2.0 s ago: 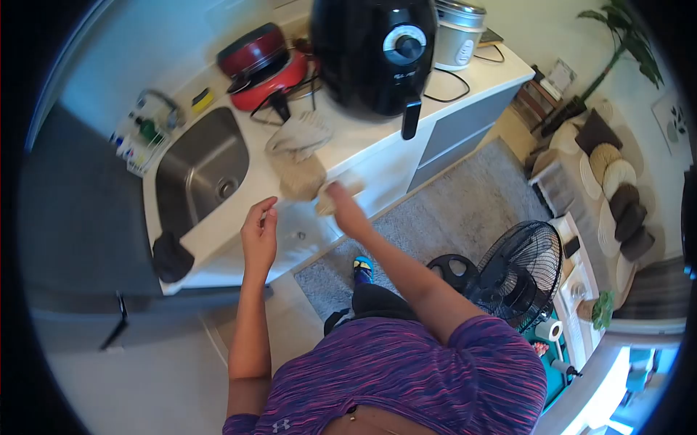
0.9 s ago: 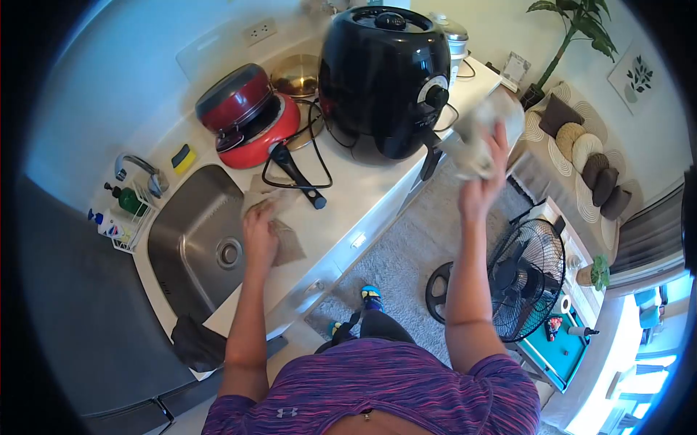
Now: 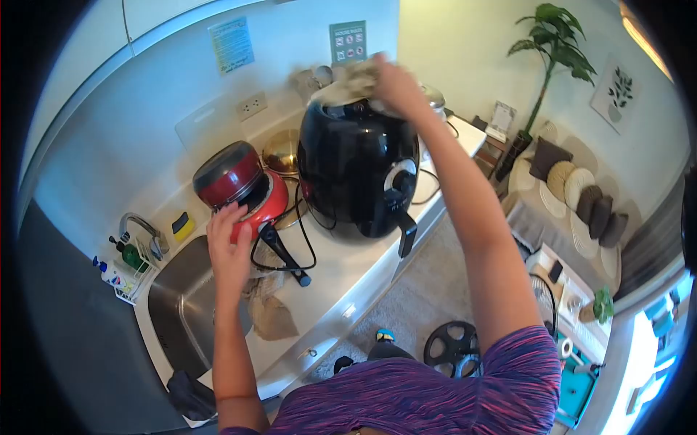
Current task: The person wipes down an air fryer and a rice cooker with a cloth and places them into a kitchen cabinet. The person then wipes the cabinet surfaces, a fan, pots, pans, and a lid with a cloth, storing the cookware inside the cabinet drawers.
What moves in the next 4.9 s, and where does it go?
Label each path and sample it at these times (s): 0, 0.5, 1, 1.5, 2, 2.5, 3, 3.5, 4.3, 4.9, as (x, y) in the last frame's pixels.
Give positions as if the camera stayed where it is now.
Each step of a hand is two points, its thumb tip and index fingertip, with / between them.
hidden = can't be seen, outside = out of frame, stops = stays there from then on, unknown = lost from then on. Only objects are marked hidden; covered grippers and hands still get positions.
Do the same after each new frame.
cream wiping cloth: (354, 84) (369, 92) (400, 107) (421, 158) (440, 154) (357, 201) (372, 249) (421, 217) (411, 216) (422, 169)
left hand: (246, 224)/(242, 207) (334, 104)/(294, 87) (306, 98)/(300, 86) (313, 105)/(321, 96) stops
right hand: (372, 78)/(375, 56) (360, 82)/(367, 85) (346, 136)/(339, 120) (427, 163)/(421, 148) (453, 144)/(443, 141) (335, 225)/(331, 207) (365, 269)/(358, 251) (403, 229)/(404, 217) (408, 209)/(410, 201) (422, 162)/(421, 151)

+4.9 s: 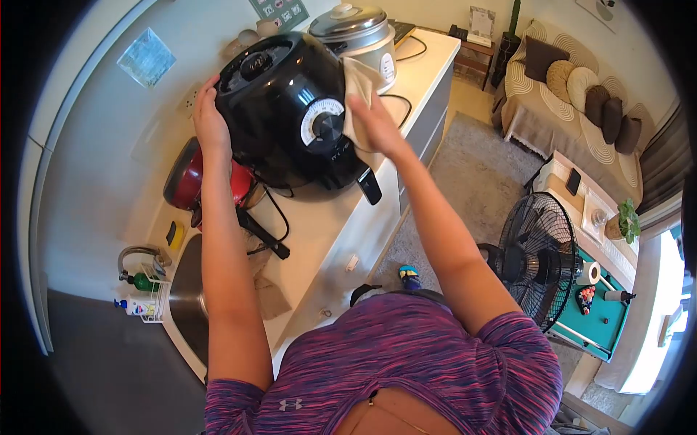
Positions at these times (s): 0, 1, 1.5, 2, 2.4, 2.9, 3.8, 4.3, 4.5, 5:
cream wiping cloth: (360, 100) hidden hidden (501, 287) (398, 224) (225, 174) (381, 135) (388, 149) (393, 148) hidden
black air fryer: (289, 113) (284, 117) (284, 117) (284, 117) (284, 117) (284, 117) (282, 117) (288, 123) (291, 121) (353, 176)
grey cabinet door: (362, 247) (350, 255) (396, 255) (425, 244) (435, 230) stops
left hand: (209, 88)/(220, 72) (221, 206)/(220, 197) (231, 245)/(230, 236) (257, 160)/(257, 159) (206, 164)/(205, 165) (228, 223)/(215, 212) (266, 182)/(259, 175) (242, 178)/(253, 172) (237, 176)/(259, 166) (274, 250)/(300, 224)
right hand: (353, 93)/(356, 79) (343, 282)/(330, 274) (442, 292)/(426, 289) (490, 247)/(486, 234) (407, 208)/(386, 191) (252, 169)/(190, 139) (359, 83)/(356, 81) (356, 82)/(347, 98) (355, 80)/(351, 102) (446, 162)/(429, 161)

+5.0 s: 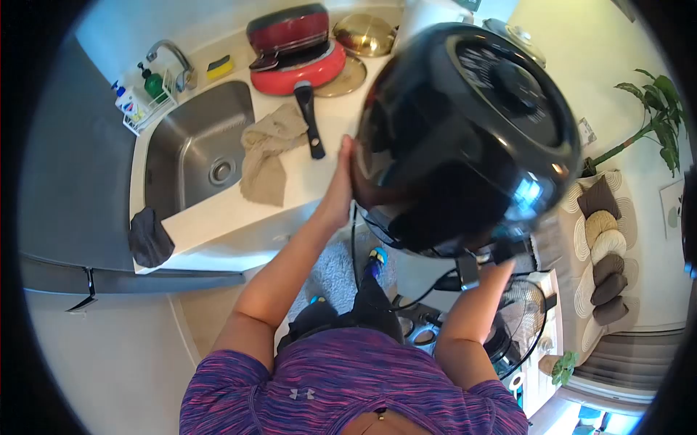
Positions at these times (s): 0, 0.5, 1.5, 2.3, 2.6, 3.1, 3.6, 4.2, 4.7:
black air fryer: (463, 141) (434, 267) (372, 228) (362, 201) (358, 195) (355, 194) (351, 188) stops
left hand: (341, 137)/(367, 140) (333, 244)/(353, 239) (332, 228)/(343, 223) (330, 208)/(339, 205) (327, 198)/(335, 193) (328, 198)/(339, 195) (322, 184)/(336, 180) (335, 201)/(334, 200) (343, 223)/(341, 219)
right hand: (510, 199)/(496, 187) (462, 311)/(454, 302) (404, 231)/(398, 225) (393, 193)/(387, 193) (391, 178)/(385, 180) (389, 185)/(384, 187) (380, 171)/(374, 173) (386, 179)/(386, 180) (381, 192)/(385, 192)

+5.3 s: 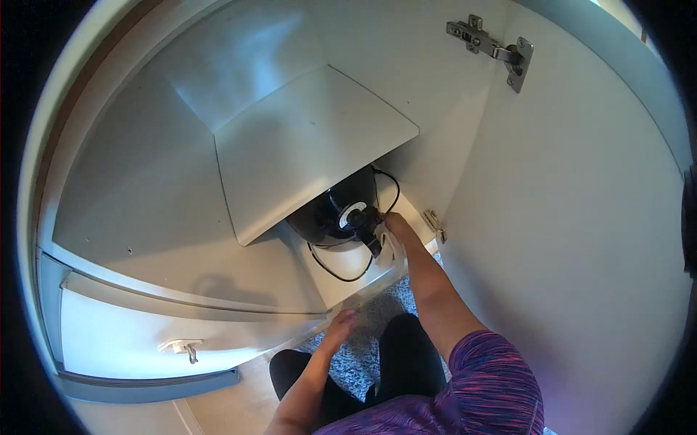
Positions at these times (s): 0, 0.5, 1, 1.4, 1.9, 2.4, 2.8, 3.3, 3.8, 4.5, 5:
cream wiping cloth: (392, 248) (386, 225) (413, 321) (427, 362) outside hidden hidden hidden hidden hidden hidden
left hand: (353, 316)/(355, 309) (345, 323)/(345, 316) (278, 360)/(279, 347) unknown
right hand: (384, 218)/(382, 216) (384, 201)/(391, 191) (416, 281)/(417, 279) (423, 328)/(423, 318) outside unknown

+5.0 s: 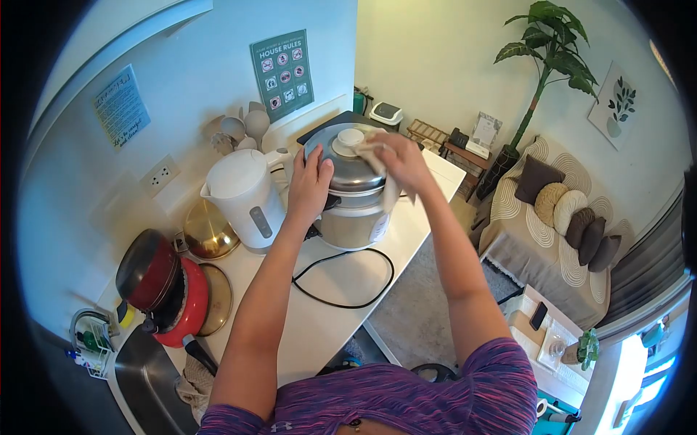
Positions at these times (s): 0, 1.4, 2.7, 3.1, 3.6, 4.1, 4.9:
cream wiping cloth: (383, 169) (364, 168) (378, 194) (393, 214) (370, 228) (329, 259) (390, 254)
black detachable power cord: (341, 276) (341, 276) (341, 276) (341, 276) (341, 276) (341, 276) (328, 282)
left hand: (326, 159)/(318, 144) (319, 160)/(307, 147) (343, 164)/(305, 146) (343, 165)/(305, 146) (343, 162)/(302, 145) (301, 226)/(294, 210) (313, 243)/(306, 241)
right hand: (378, 148)/(371, 139) (354, 171)/(355, 163) (378, 189)/(391, 178) (391, 205)/(397, 193) (370, 236)/(379, 219) (335, 270)/(334, 257) (340, 220)/(360, 168)

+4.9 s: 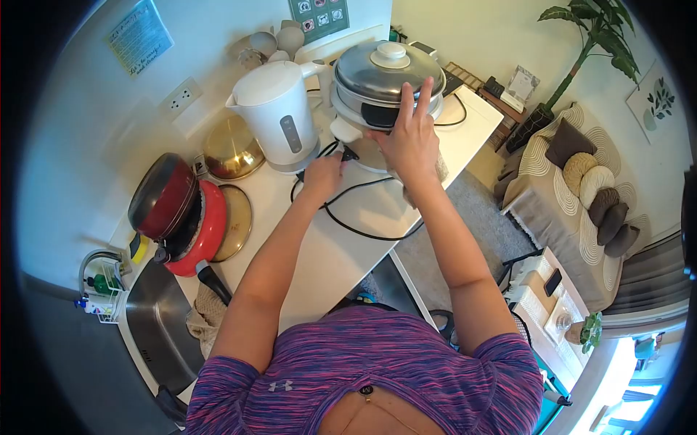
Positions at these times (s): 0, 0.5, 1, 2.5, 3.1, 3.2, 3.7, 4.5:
cream wiping cloth: (431, 174) (417, 169) (413, 163) outside outside outside outside (419, 425)
rice cooker with steel lid: (386, 103) (388, 106) (393, 104) (389, 121) stops
black detachable power cord: (357, 203) (353, 211) (336, 241) (368, 409) (376, 393) (364, 388) outside outside
left hand: (344, 161)/(336, 159) (350, 176)/(341, 176) (328, 208)/(321, 205) (374, 358)/(377, 352) (376, 371)/(396, 370) (369, 386)/(385, 382) (399, 385)/(405, 392) (392, 432)/(386, 434)
right hand: (379, 134)/(406, 80) (359, 155)/(349, 111) (359, 141)/(354, 102) outside/(412, 432) (395, 428)/(398, 423) (403, 417)/(403, 415) outside/(387, 432) (450, 405)/(451, 393)

